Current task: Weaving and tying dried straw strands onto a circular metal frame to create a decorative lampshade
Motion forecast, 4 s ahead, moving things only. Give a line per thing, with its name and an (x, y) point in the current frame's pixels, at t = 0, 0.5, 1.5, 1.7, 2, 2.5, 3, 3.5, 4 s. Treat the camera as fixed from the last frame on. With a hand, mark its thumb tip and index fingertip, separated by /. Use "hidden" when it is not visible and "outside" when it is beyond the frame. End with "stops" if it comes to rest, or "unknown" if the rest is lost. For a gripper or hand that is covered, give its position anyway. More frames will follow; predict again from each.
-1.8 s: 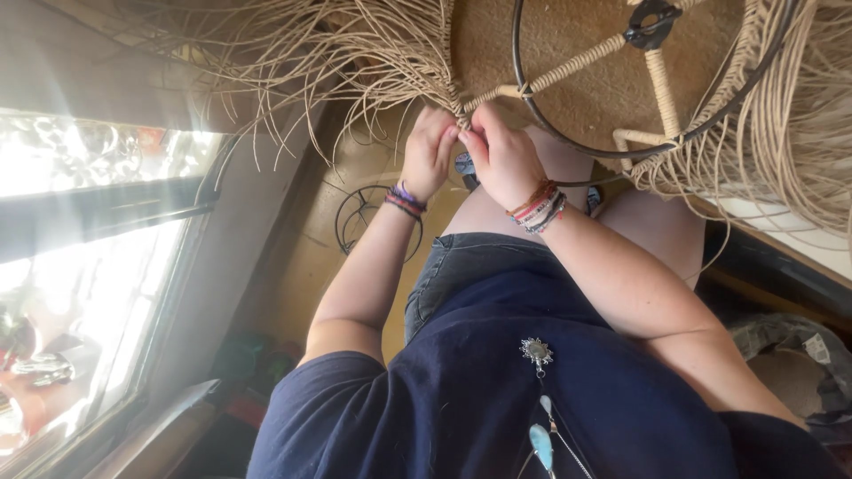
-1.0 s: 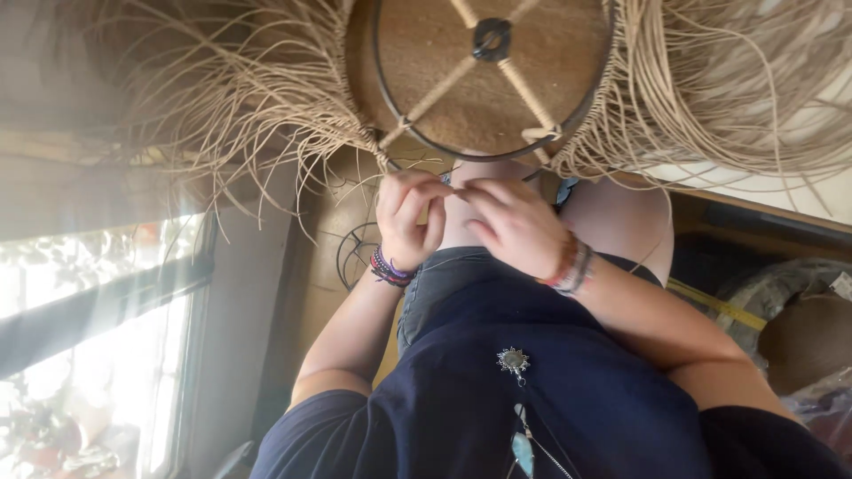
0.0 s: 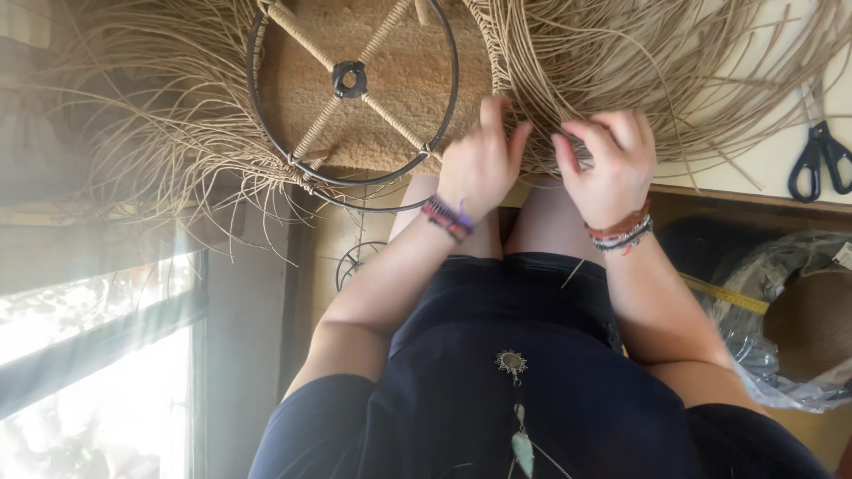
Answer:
metal lampshade frame with straw fringe: (357, 93) (357, 93) (357, 93) (357, 93) (357, 93) (357, 93) (357, 93) (357, 93) (371, 127)
dried straw strand: hidden (530, 180) (542, 327) (532, 327) (522, 320) (522, 317) (446, 263) (457, 248) (431, 279)
left hand: (526, 127)/(505, 107) (502, 140)/(518, 150) (474, 225)/(503, 215) (480, 222)/(512, 204) (445, 207)/(479, 183) (390, 199)/(430, 203) (294, 192)/(323, 200) (233, 270)/(277, 257) (390, 221)/(380, 206)
right hand: (558, 129)/(565, 127) (549, 227)/(526, 193) (547, 299)/(529, 307) (534, 309)/(521, 318) (531, 314)/(524, 331) (533, 299)/(534, 321) (505, 293)/(512, 304) (512, 272)/(502, 277) (405, 207)/(404, 200)

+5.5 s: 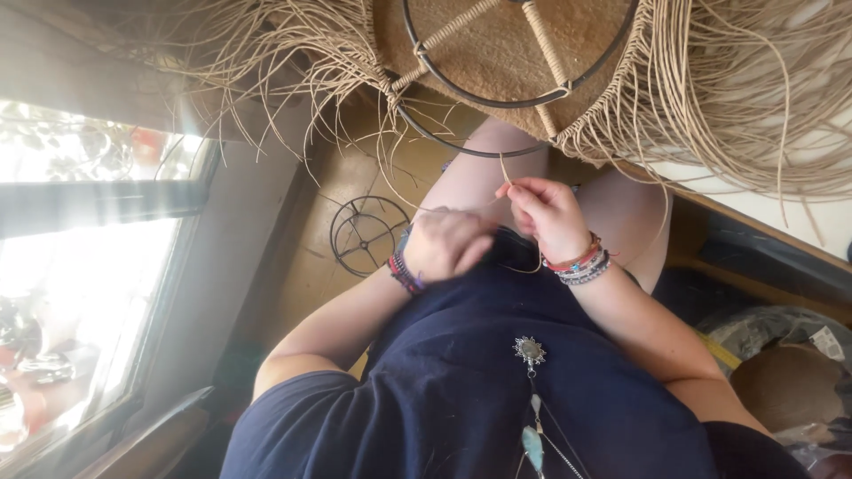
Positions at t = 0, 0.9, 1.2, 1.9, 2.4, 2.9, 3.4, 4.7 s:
dried straw strand: (509, 186) (503, 166) (495, 174) (486, 222) (505, 161) stops
dried straw strand: hidden hidden hidden hidden hidden (732, 94) (615, 216) (620, 297)
left hand: (488, 245)/(493, 229) (417, 54)/(431, 98) (457, 162)/(476, 211) (469, 165)/(446, 189) (457, 163)/(452, 178) (572, 204)/(564, 215) (595, 133)/(622, 134) (677, 183)/(681, 209)
right hand: (511, 188)/(500, 189) (512, 186)/(520, 206) (492, 204)/(491, 219) (470, 156)/(503, 153) (684, 114)/(691, 115) (749, 119)/(742, 119) (699, 215)/(712, 207) (647, 275)/(624, 282)

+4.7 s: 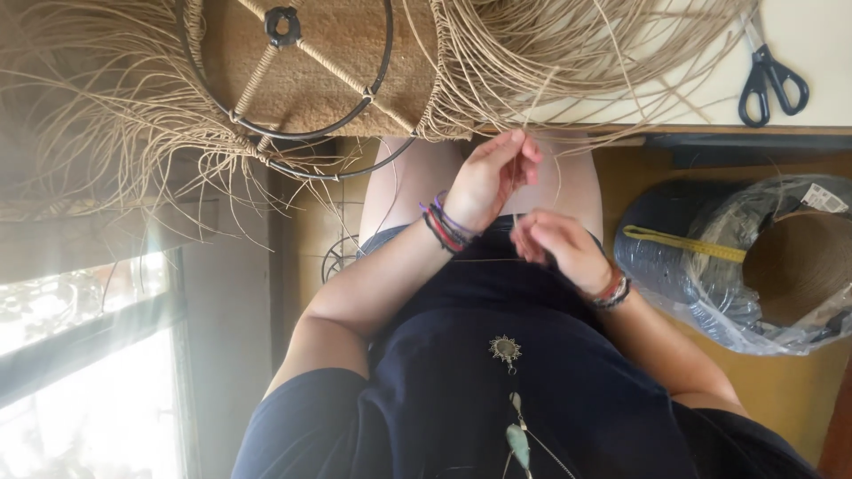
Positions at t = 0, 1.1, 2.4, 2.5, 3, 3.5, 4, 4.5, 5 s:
metal lampshade frame with straw fringe: (296, 60) (296, 60) (296, 60) (296, 60) (296, 60) (311, 92) (318, 79) stops
dried straw strand: (516, 253) (545, 252) (406, 206) (400, 207) (430, 242) (407, 228) (421, 241) (394, 180) (380, 190)
left hand: (516, 132)/(532, 153) (525, 127)/(546, 133) (250, 136)/(255, 137) (243, 154)/(252, 162) (380, 188)/(345, 142) (387, 178)/(367, 155) (395, 206)/(399, 206) (316, 160)/(352, 139) (363, 275)/(363, 262)
right hand: (529, 223)/(518, 237) (558, 199)/(546, 231) (479, 235)/(487, 247) (476, 235)/(485, 247) (415, 169)/(396, 167) (372, 164)/(369, 155) (423, 203)/(423, 203) (411, 180)/(406, 191) (398, 194)/(391, 205)

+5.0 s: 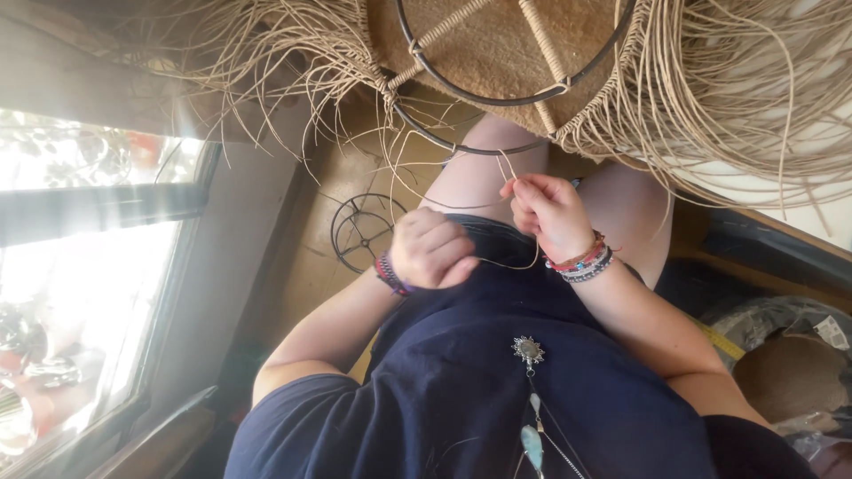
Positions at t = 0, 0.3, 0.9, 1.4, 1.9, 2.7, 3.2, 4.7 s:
dried straw strand: (511, 176) (494, 165) (491, 155) (488, 161) (483, 150) (488, 158) (478, 164) (432, 131)
left hand: (472, 256)/(469, 242) (464, 173)/(485, 197) (405, 50)/(411, 96) (401, 52)/(416, 91) (445, 75)/(466, 83) (438, 102)/(465, 140) (431, 171)/(437, 207) (442, 134)/(437, 105)
right hand: (517, 185)/(503, 192) (503, 189)/(499, 188) (500, 184)/(517, 199) (495, 193)/(515, 209) (489, 168)/(479, 190) (482, 179)/(487, 202) (484, 155)/(485, 137) (429, 138)/(465, 150)

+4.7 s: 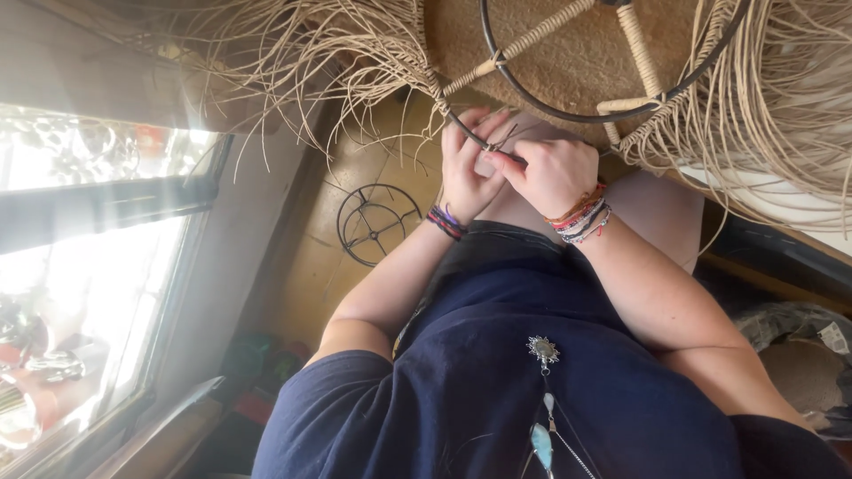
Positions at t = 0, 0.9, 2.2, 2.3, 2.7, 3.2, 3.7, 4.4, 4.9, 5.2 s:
metal lampshade frame with straw fringe: (586, 47) (582, 42) (584, 38) (584, 40) (588, 47) (592, 43) (597, 29) stops
dried straw strand: (487, 146) (468, 137) (436, 101) (435, 106) hidden hidden hidden hidden hidden hidden
dried straw strand: (497, 149) (474, 141) (441, 110) (440, 115) (443, 102) hidden hidden hidden hidden hidden
dried straw strand: hidden hidden hidden hidden hidden hidden hidden (821, 114) (759, 239) (695, 302)
left hand: (510, 154)/(506, 122) (484, 151)/(470, 108) (417, 105)/(423, 90) (422, 117)/(426, 115) (443, 106)/(442, 107) (437, 128)/(432, 122) (508, 126)/(500, 100) (763, 217)/(765, 213) (678, 147)/(698, 131) (615, 163)/(631, 165)
right hand: (492, 155)/(528, 169) (475, 145)/(484, 141) (444, 115)/(457, 121) (443, 113)/(454, 124) (441, 105)/(457, 119) (462, 141)/(465, 121) (587, 188)/(587, 167) (833, 133)/(833, 138) outside outside

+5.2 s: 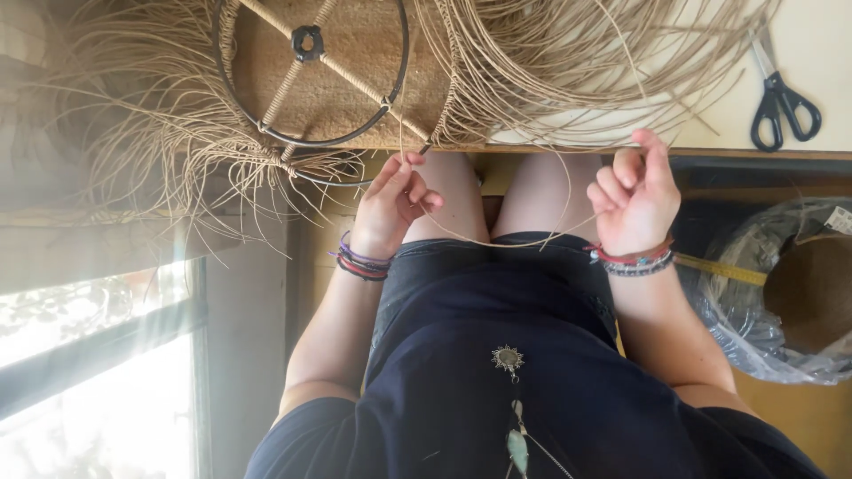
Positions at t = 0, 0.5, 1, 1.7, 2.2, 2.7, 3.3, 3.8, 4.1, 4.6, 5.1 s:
dried straw strand: (519, 245) (534, 254) (516, 261) (472, 248) (418, 209) (404, 207) (401, 215) (403, 217) (417, 199) (400, 208) (412, 199)
left hand: (403, 163)/(420, 159) (429, 157)/(454, 171) (396, 174)/(434, 178) (420, 193)/(456, 184) (310, 153)/(328, 161) (282, 176)/(303, 177) (358, 191)/(344, 156) (402, 263)/(416, 249) (397, 160)/(395, 169) (339, 213)/(326, 186) (390, 260)/(371, 225)
right hand: (661, 145)/(638, 139) (548, 216)/(527, 219) (522, 229)/(501, 227) (483, 242)/(469, 243) (496, 240)/(487, 249) (483, 227)/(488, 238) (374, 165)/(368, 160) (426, 212)/(402, 205) (412, 201)/(416, 193) (410, 207)/(404, 212) (414, 204)/(407, 207)

